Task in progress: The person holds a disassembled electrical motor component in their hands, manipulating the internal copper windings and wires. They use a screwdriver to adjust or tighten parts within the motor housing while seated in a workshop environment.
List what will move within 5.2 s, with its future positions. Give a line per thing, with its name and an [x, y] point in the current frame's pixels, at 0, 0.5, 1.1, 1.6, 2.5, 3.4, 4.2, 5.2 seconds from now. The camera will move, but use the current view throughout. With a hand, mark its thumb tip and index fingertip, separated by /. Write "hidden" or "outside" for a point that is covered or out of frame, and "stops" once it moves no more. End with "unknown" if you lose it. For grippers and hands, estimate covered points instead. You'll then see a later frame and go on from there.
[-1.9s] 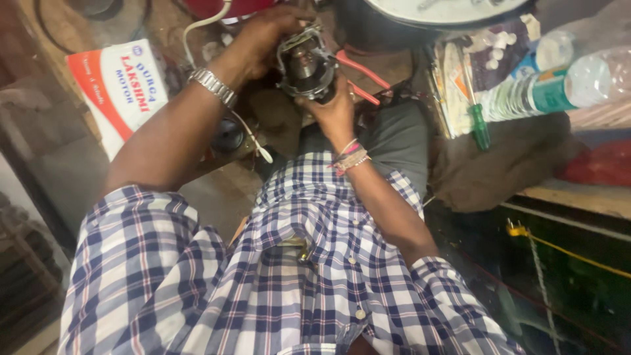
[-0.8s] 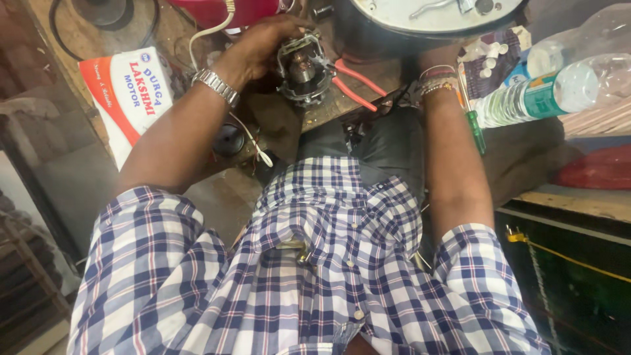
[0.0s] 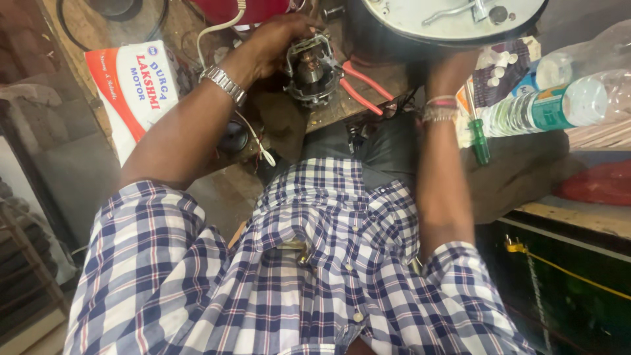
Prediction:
metal electric motor assembly: [312, 69] [312, 68] [310, 69] [309, 70] [311, 73] [294, 70] [304, 81] [314, 66]
small green-handled screwdriver: hidden [367, 92] [333, 70] [332, 71] [338, 75] [426, 86] [394, 71] [394, 71]
left hand: [311, 31]/[324, 26] [308, 30]/[322, 24] [312, 32]/[324, 25] [309, 36]/[322, 28] [313, 41]/[322, 34] [279, 38]/[292, 35] [302, 44]/[300, 43] [294, 39]/[301, 31]
right hand: [439, 37]/[460, 25] [368, 98]/[381, 87] [327, 73]/[333, 61] [326, 70]/[331, 59] [333, 73]/[338, 64] [420, 86]/[429, 85] [294, 110]/[328, 61] [308, 92]/[341, 56]

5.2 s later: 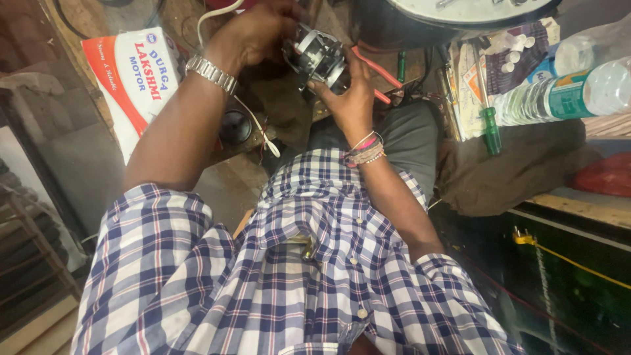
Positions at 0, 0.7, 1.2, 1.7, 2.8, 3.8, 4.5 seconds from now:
left hand: [297, 31]/[305, 21] [304, 74]/[306, 28] [303, 71]/[304, 28] stops
right hand: [312, 86]/[346, 48] [366, 77]/[384, 59] unknown

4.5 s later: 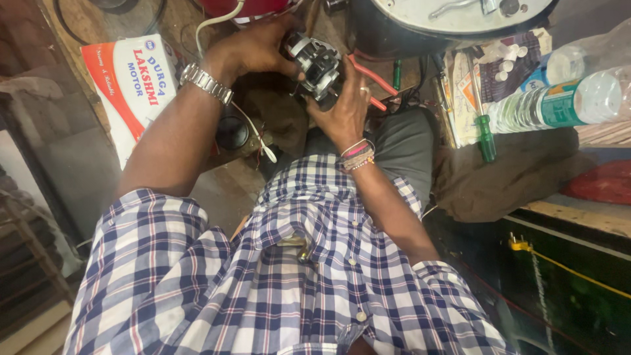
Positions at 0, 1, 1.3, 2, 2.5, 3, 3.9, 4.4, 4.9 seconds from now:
metal electric motor assembly: [317, 68] [317, 68] [312, 66] [311, 67] [309, 66] [312, 67] [304, 68] stops
left hand: [298, 77]/[299, 32] [297, 77]/[300, 31] [297, 77]/[300, 31] [298, 79]/[299, 33] [298, 65]/[301, 32] [299, 56]/[297, 30] [288, 64]/[300, 33] [286, 62]/[297, 31] [288, 49]/[299, 26]
right hand: [310, 98]/[349, 56] [307, 97]/[346, 54] [321, 78]/[331, 63] [320, 72]/[329, 71] [318, 70]/[333, 72] [317, 77]/[325, 69] [314, 76]/[303, 51] [314, 71]/[308, 49] [313, 65]/[313, 42]

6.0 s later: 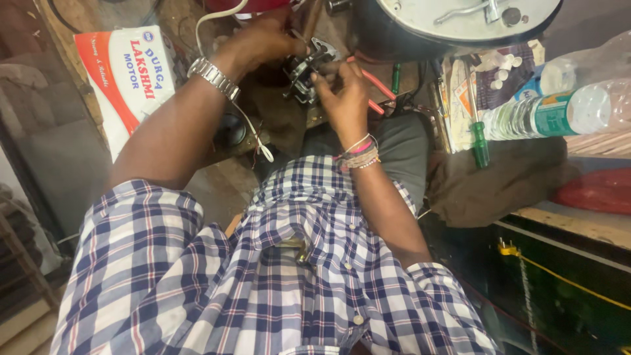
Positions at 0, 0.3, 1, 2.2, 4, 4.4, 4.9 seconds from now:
metal electric motor assembly: [309, 74] [312, 72] [315, 70] [319, 77] [321, 76] [319, 75] [319, 33]
left hand: [304, 50]/[301, 31] [311, 53]/[297, 22] [311, 54]/[300, 23] [315, 50]/[306, 30] [318, 58]/[305, 35] [314, 47]/[305, 39] [296, 3]/[320, 36]
right hand: [316, 77]/[325, 69] [318, 73]/[328, 74] [315, 78]/[329, 74] [308, 102]/[343, 62] unknown

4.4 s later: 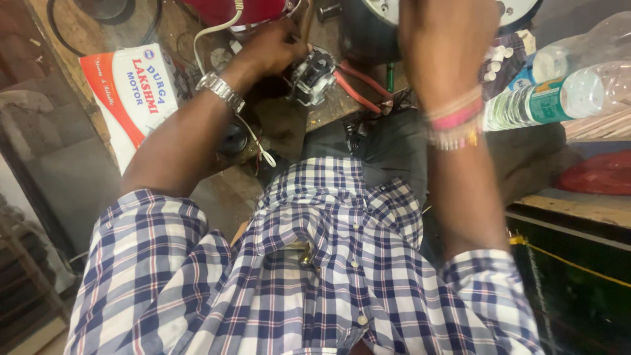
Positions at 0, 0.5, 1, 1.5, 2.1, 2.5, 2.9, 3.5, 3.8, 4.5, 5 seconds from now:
metal electric motor assembly: [314, 76] [310, 34] [313, 38] [316, 41] [311, 34] [313, 33] [315, 35] [317, 41] [315, 41] [315, 43] [318, 45]
thin metal bolt: hidden [370, 72] [348, 67] hidden hidden hidden hidden hidden hidden hidden hidden
left hand: [306, 48]/[297, 41] [286, 6]/[311, 37] [290, 9]/[310, 37] [293, 12]/[312, 39] [288, 2]/[312, 35] [290, 7]/[321, 28] [290, 11]/[319, 33] [291, 8]/[322, 25] [292, 9]/[323, 26] [295, 7]/[323, 23] [299, 12]/[324, 24]
right hand: [415, 7]/[421, 5] [375, 83]/[377, 72] [354, 71]/[361, 63] [342, 60]/[351, 50] [338, 74]/[345, 57] [335, 69]/[339, 61] [335, 74]/[340, 64] [358, 66]/[359, 51] [345, 64]/[345, 52] [344, 63]/[352, 60] [346, 68]/[352, 60]

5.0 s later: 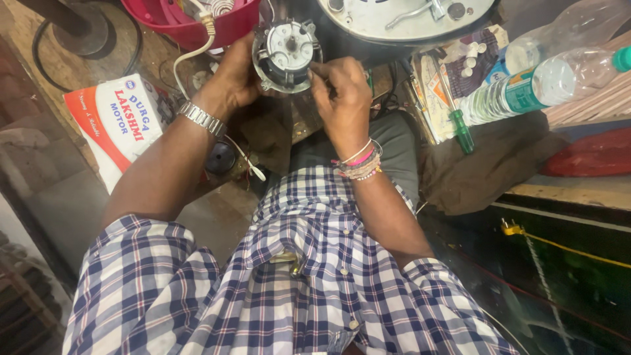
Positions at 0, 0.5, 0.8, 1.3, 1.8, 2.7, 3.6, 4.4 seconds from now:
right hand: [312, 75]/[316, 67] [312, 79]/[322, 71] [315, 78]/[320, 68] [315, 81]/[323, 71] [326, 75]/[333, 62] [311, 83]/[314, 73] [302, 90]/[317, 84] [309, 73]/[315, 64]

